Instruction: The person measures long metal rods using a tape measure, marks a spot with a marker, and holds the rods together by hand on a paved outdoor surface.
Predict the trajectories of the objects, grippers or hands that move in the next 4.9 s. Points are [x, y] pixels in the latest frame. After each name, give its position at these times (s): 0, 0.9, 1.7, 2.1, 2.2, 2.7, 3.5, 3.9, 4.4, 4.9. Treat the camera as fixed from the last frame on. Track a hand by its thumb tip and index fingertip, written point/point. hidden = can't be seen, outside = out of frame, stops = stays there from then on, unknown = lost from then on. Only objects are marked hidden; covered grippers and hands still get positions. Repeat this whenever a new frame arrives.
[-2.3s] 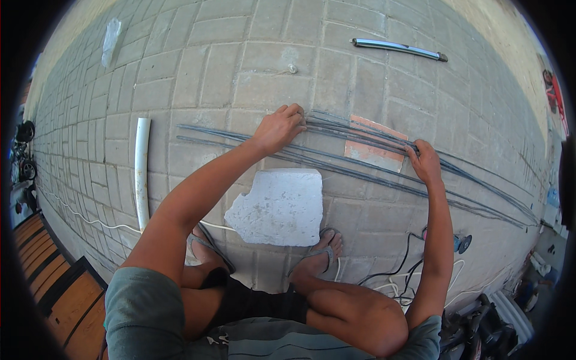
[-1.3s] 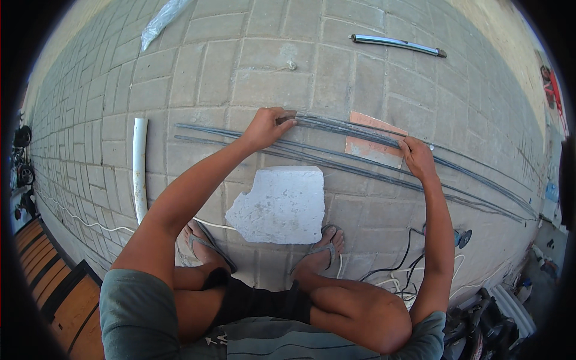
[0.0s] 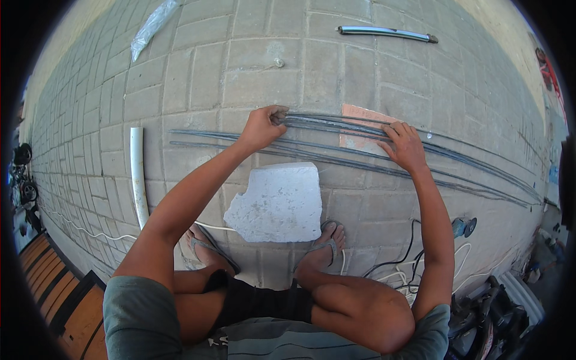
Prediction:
bundle of long metal rods: [389, 133] [409, 142] [434, 150] [437, 152] [434, 151] [459, 160] [449, 165] [395, 143] [346, 152] [338, 180]
left hand: [283, 127]/[286, 108] [280, 121]/[276, 121] [307, 128]/[308, 114] [316, 128]/[310, 119] [318, 131]/[307, 124] [316, 132]/[305, 125] [278, 133]/[263, 126] [246, 136]/[238, 114] [228, 149]/[216, 144] [151, 171]/[137, 176]
right hand: [381, 143]/[386, 130] [375, 135]/[372, 125] [391, 144]/[398, 129] [396, 146]/[402, 134] [391, 146]/[399, 131] [420, 150]/[426, 139] [396, 152]/[405, 148] [334, 135]/[342, 134] [268, 166]/[273, 139] [420, 186]/[430, 181]

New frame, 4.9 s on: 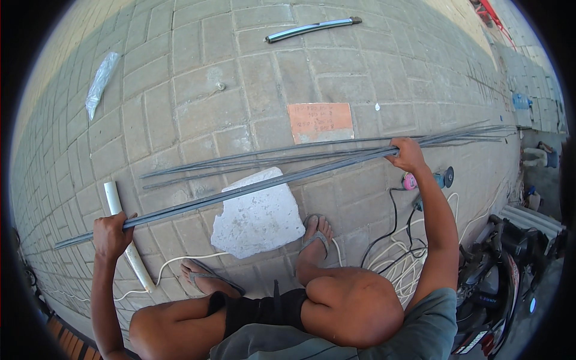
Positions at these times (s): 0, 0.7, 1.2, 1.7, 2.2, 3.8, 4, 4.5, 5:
bundle of long metal rods: [301, 174] [294, 182] [285, 182] [257, 197] [271, 182] [295, 145] [197, 164] [169, 157] [173, 154]
white PVC pipe: [129, 247] [129, 247] [129, 247] [129, 247] [129, 247] [129, 247] [129, 247] [96, 247] [115, 265]
left hand: [133, 218]/[122, 227] [111, 229]/[104, 222] [212, 215]/[200, 200] [183, 219]/[170, 221] [124, 211]/[115, 220] [79, 198]/[78, 195] [94, 195]/[92, 194] [131, 208]/[113, 202] [141, 237]/[116, 222]
right hand: [384, 155]/[391, 148] [320, 182]/[328, 178] [235, 207]/[245, 198] [268, 221]/[261, 186] [372, 164]/[372, 155] [233, 163]/[242, 156] [227, 162]/[236, 156] [232, 147]/[242, 143] [220, 151]/[230, 144]

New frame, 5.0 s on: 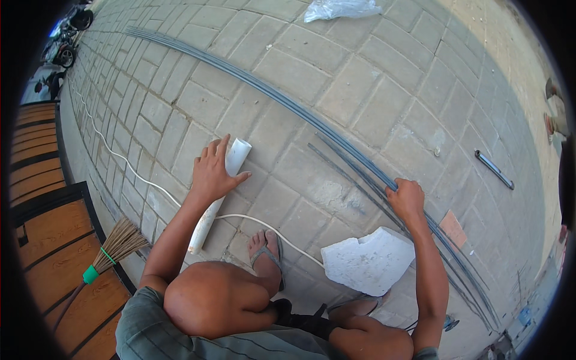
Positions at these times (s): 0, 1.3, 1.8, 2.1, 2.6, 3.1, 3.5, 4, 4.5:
bundle of long metal rods: [344, 144] [394, 198] [386, 190] [389, 190] [400, 194] [397, 191] [403, 196] stops
white PVC pipe: [215, 198] [243, 170] stops
orange tile with handwritten numbers: [453, 230] [453, 230] [447, 234] [490, 231] [487, 237] [485, 263] [485, 286] [486, 310] [483, 316]
left hand: [241, 175]/[229, 137] [330, 155]/[325, 140] [333, 153]/[328, 140] [332, 150]/[328, 138] [336, 145]/[334, 131] [330, 146]/[331, 134] [341, 155]/[335, 131] [330, 150]/[334, 136] [328, 147]/[334, 133]
right hand: [387, 190]/[396, 192] [444, 208]/[448, 198] [450, 230]/[456, 222] [485, 234]/[488, 232] [492, 243]/[491, 238] [472, 270]/[474, 270] [483, 285]/[488, 283] [491, 319]/[494, 313] [485, 325]/[490, 316]

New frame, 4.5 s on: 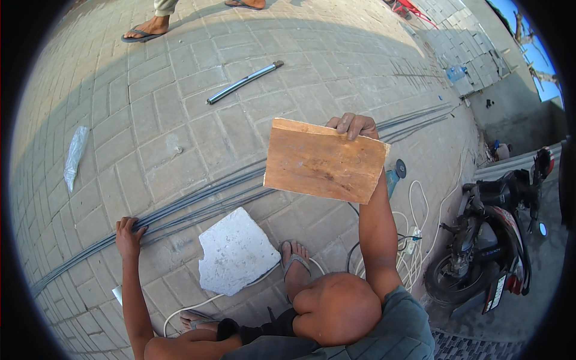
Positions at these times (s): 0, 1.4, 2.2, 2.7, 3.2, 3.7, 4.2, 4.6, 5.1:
bundle of long metal rods: [220, 186] [215, 187] stops
orange tile with handwritten numbers: [325, 161] [297, 171] [281, 156] [280, 158] [281, 163] [283, 160] [282, 159] stops
right hand: [360, 152]/[353, 141] [297, 149]/[299, 144] [292, 137]/[285, 131] [292, 138]/[284, 133] [295, 141]/[283, 139] [296, 137]/[286, 135] [295, 137]/[284, 134] [297, 137]/[286, 136] [295, 134]/[284, 131]

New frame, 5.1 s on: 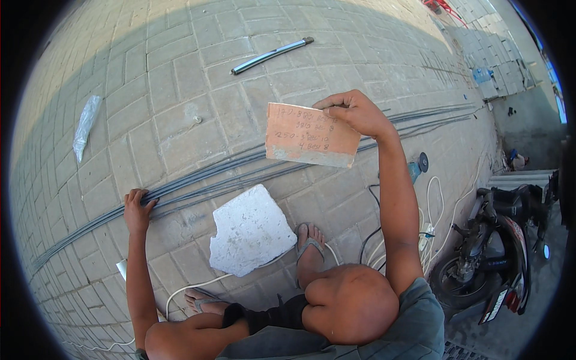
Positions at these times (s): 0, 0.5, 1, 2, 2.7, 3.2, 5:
bundle of long metal rods: [234, 162] [251, 162] [235, 163] [230, 165] stops
orange tile with handwritten numbers: [312, 135] [300, 142] [310, 136] [311, 130] [294, 122] [271, 109] [271, 109]
pink and teal tape measure: hidden [406, 181] hidden hidden hidden hidden [253, 205]
left hand: [156, 202]/[148, 193] [152, 203]/[147, 193] [155, 203]/[147, 193] [154, 208]/[134, 188] [165, 216]/[161, 210] [168, 221]/[163, 210] [235, 210]/[237, 208]
right hand: [330, 114]/[318, 109] [318, 120]/[308, 114] [327, 115]/[315, 111] [328, 109]/[317, 105] [310, 100]/[300, 98] [284, 85]/[279, 75] [262, 199]/[256, 181]

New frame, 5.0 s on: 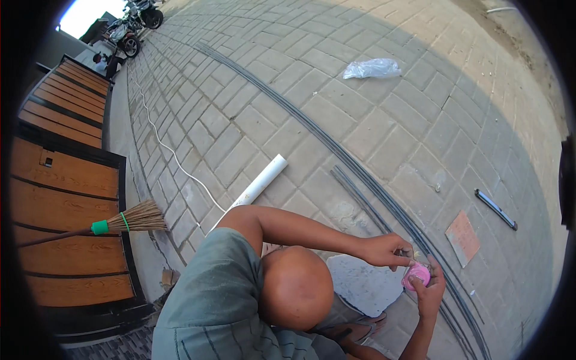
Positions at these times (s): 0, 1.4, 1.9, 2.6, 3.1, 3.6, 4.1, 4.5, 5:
pink and teal tape measure: [417, 276] [431, 315] [397, 283] [455, 347] [430, 283] [449, 314] [436, 291] [435, 291] [444, 302]
left hand: [408, 264]/[405, 263] [316, 96]/[319, 97] [336, 151]/[344, 148] [263, 76]/[269, 75] [278, 93]/[284, 93] [239, 75]/[245, 75] [252, 70]/[255, 70] [263, 81]/[264, 80] [283, 82]/[283, 83]
right hand: [416, 277]/[425, 265] [422, 310]/[429, 296] [403, 274]/[397, 273] [442, 343]/[440, 341] [424, 269]/[419, 272] [452, 300]/[449, 301] [441, 280]/[439, 283] [436, 279]/[434, 282] [443, 290]/[439, 292]

